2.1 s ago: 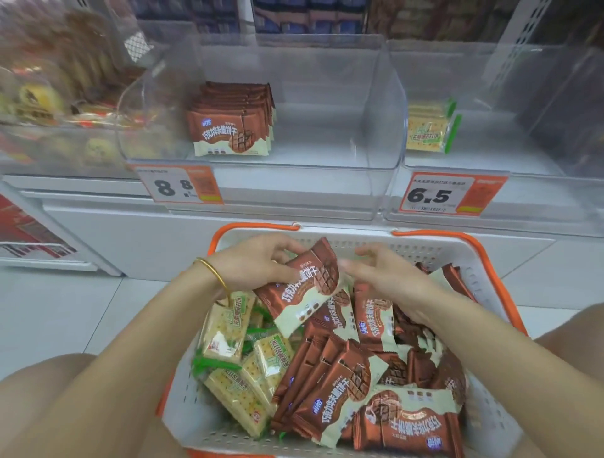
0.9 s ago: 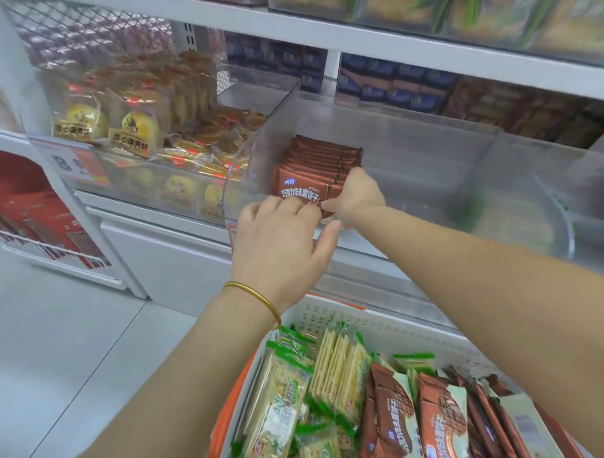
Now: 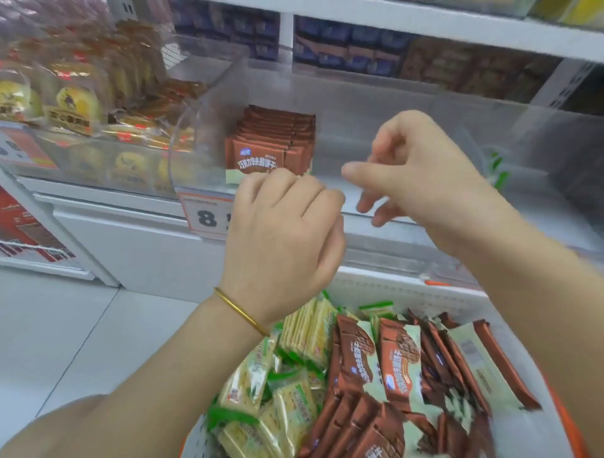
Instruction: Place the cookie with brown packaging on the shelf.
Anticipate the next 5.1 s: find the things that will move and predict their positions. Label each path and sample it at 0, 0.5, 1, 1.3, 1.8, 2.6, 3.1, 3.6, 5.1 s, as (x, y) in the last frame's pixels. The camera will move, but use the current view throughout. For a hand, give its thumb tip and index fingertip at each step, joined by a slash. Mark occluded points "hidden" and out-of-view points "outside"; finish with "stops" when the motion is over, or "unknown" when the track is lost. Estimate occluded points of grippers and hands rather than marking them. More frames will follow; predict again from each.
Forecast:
brown chocolate wafer cookie pack: (401, 364) (395, 364) (413, 351) (389, 257) (266, 158) (260, 165) (273, 174) (273, 174) hidden
brown chocolate wafer cookie pack: (361, 359) (361, 359) (361, 359) (361, 359) (361, 359) (361, 359) (361, 359) (362, 342) (263, 173)
left hand: (329, 208)/(326, 206) (370, 325)/(365, 323) (415, 386)/(402, 336) (369, 296)/(364, 240) (288, 179)/(278, 193) (282, 177)/(276, 195) (369, 313)/(361, 312) (362, 326)/(351, 316) (286, 206)/(275, 186)
right hand: (340, 165)/(376, 146) (385, 365)/(395, 310) (416, 336)/(432, 315) (408, 268)/(408, 235) (277, 165)/(293, 143) (277, 175)/(305, 135) (370, 348)/(387, 344) (367, 351)/(375, 333) (281, 169)/(295, 149)

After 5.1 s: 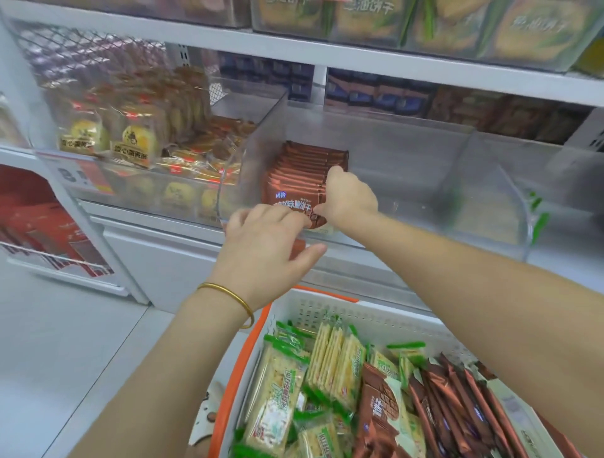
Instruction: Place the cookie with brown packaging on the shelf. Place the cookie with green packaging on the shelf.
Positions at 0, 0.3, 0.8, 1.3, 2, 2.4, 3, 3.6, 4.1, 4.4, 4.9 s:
green-edged cracker pack: hidden hidden hidden hidden (374, 422) outside (496, 228) (489, 226) (492, 227) (530, 238) (530, 238)
left hand: (327, 244)/(313, 221) (331, 248)/(314, 223) (328, 249)/(312, 227) (309, 378)/(296, 334) (405, 410)/(416, 367) outside/(599, 211) (540, 267)/(516, 240) (544, 266)/(520, 241) (548, 264)/(525, 238) (531, 307)/(530, 287) (361, 361)/(357, 348)
right hand: (316, 203)/(330, 184) (313, 203)/(330, 178) (321, 204)/(341, 170) (365, 351)/(372, 342) (410, 406)/(402, 343) outside (521, 239)/(531, 221) (508, 230)/(546, 211) (515, 227)/(550, 213) outside (451, 405)/(447, 392)

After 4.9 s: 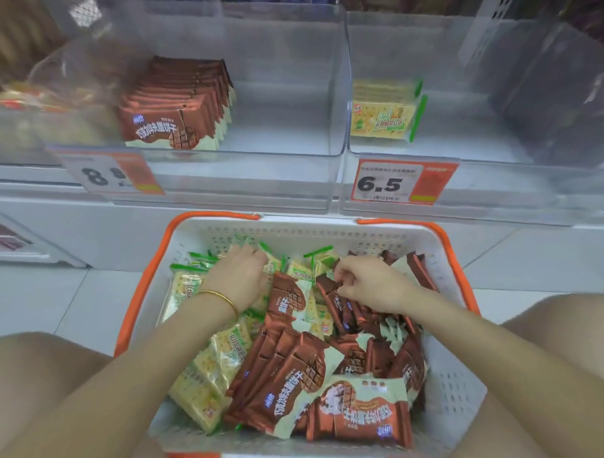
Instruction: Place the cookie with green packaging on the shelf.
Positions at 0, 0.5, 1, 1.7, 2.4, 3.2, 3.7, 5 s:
green-edged cracker pack: (270, 267) (270, 267) (270, 266) (471, 72) (383, 125) (382, 126) (387, 127) (387, 127)
left hand: (262, 269)/(262, 260) (265, 279)/(240, 256) (262, 273)/(259, 256) (340, 97)/(340, 63) (363, 166)/(366, 112) (369, 159)/(375, 104) (358, 159)/(359, 118) (258, 261)/(259, 243)
right hand: (338, 288)/(337, 279) (325, 292)/(326, 283) (324, 290)/(323, 280) (487, 87)/(488, 68) (396, 131)/(415, 99) (394, 123)/(424, 94) (406, 107)/(438, 75) (312, 266)/(319, 232)

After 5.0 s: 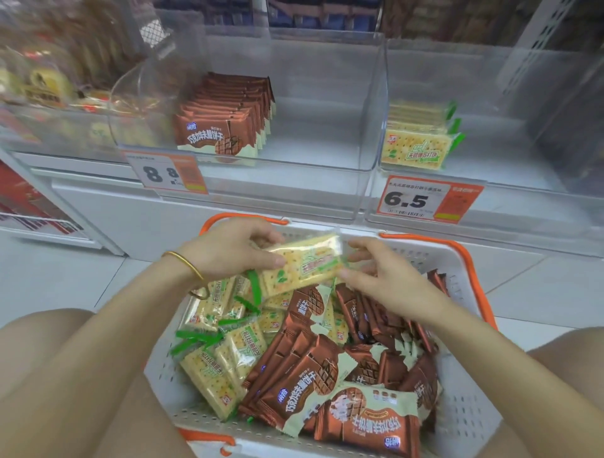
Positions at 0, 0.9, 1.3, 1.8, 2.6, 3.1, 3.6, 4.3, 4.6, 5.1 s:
green-edged cracker pack: (300, 264) (412, 146) (408, 150) (406, 148) (418, 151) (418, 151) (418, 151) hidden hidden hidden
green-edged cracker pack: hidden hidden hidden hidden (261, 268) (305, 267) (536, 84) (424, 148) (417, 153) (417, 153)
left hand: (286, 261)/(288, 245) (392, 191)/(389, 149) (394, 188)/(394, 148) (396, 186)/(395, 147) (264, 282)/(238, 260) (292, 271)/(300, 251) (407, 158)/(396, 110) (392, 187)/(387, 136) (365, 188)/(365, 155) (277, 229)/(284, 225)
right hand: (335, 271)/(344, 240) (428, 159)/(441, 143) (415, 156)/(457, 113) (415, 160)/(450, 114) (328, 282)/(333, 272) (330, 265)/(332, 216) (513, 110)/(522, 103) (425, 158)/(452, 125) (442, 159)/(467, 125) (368, 185)/(394, 166)

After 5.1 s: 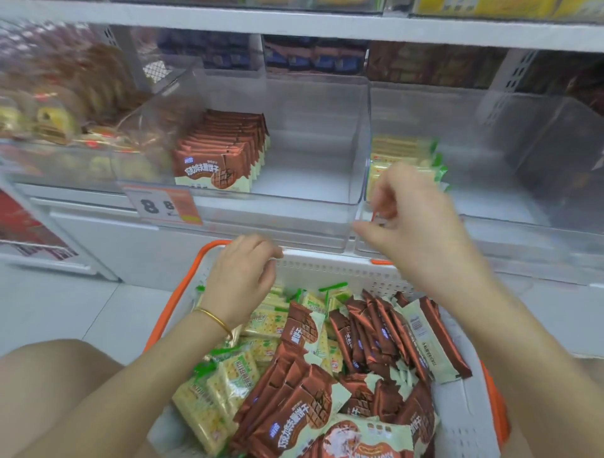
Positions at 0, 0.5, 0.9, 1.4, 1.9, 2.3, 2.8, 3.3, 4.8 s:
green-edged cracker pack: hidden hidden hidden (343, 284) (442, 167) (405, 194) (396, 197) (389, 190) hidden
green-edged cracker pack: hidden hidden hidden hidden (251, 324) (251, 324) (251, 324) (251, 324) (414, 190)
left hand: (269, 259)/(276, 254) (255, 314)/(234, 286) (251, 313)/(254, 288) (355, 322)/(358, 233) (399, 184)/(392, 129) (374, 200)/(380, 161) (376, 199)/(383, 163) (267, 264)/(275, 258) (373, 218)/(372, 164)
right hand: (353, 220)/(377, 203) (312, 312)/(315, 299) (311, 309)/(314, 297) (336, 282)/(338, 243) (462, 168)/(487, 137) (428, 200)/(453, 186) (409, 206)/(436, 172) (373, 212)/(402, 201) (427, 193)/(434, 181)

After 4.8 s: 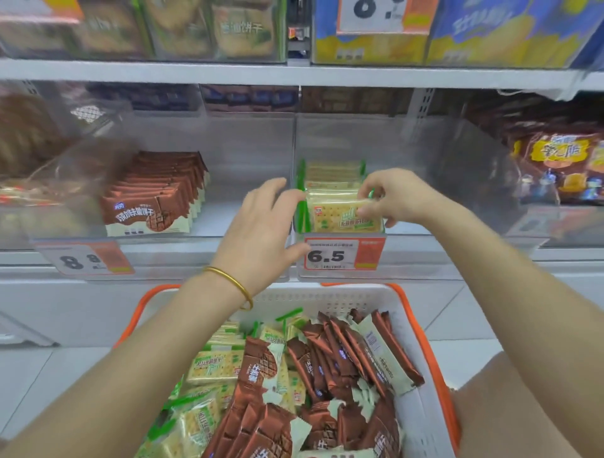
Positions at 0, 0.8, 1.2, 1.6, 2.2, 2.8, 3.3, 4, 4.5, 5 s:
green-edged cracker pack: hidden hidden hidden hidden hidden (226, 365) (226, 365) (224, 332) (327, 260) (336, 220)
left hand: (306, 246)/(299, 195) (297, 255)/(293, 208) (292, 263)/(291, 220) (307, 263)/(310, 218) (285, 274)/(284, 249) (213, 370)/(215, 341) (229, 382)/(225, 345) (230, 345)/(209, 319) (336, 261)/(305, 258) (308, 252)/(297, 226)
right hand: (357, 215)/(361, 203) (358, 232)/(373, 199) (365, 229)/(371, 205) (364, 217)/(362, 202) (350, 210)/(377, 183) (284, 352)/(288, 342) (282, 355)/(288, 348) (283, 355)/(287, 348) (317, 282)/(323, 259) (356, 222)/(346, 205)

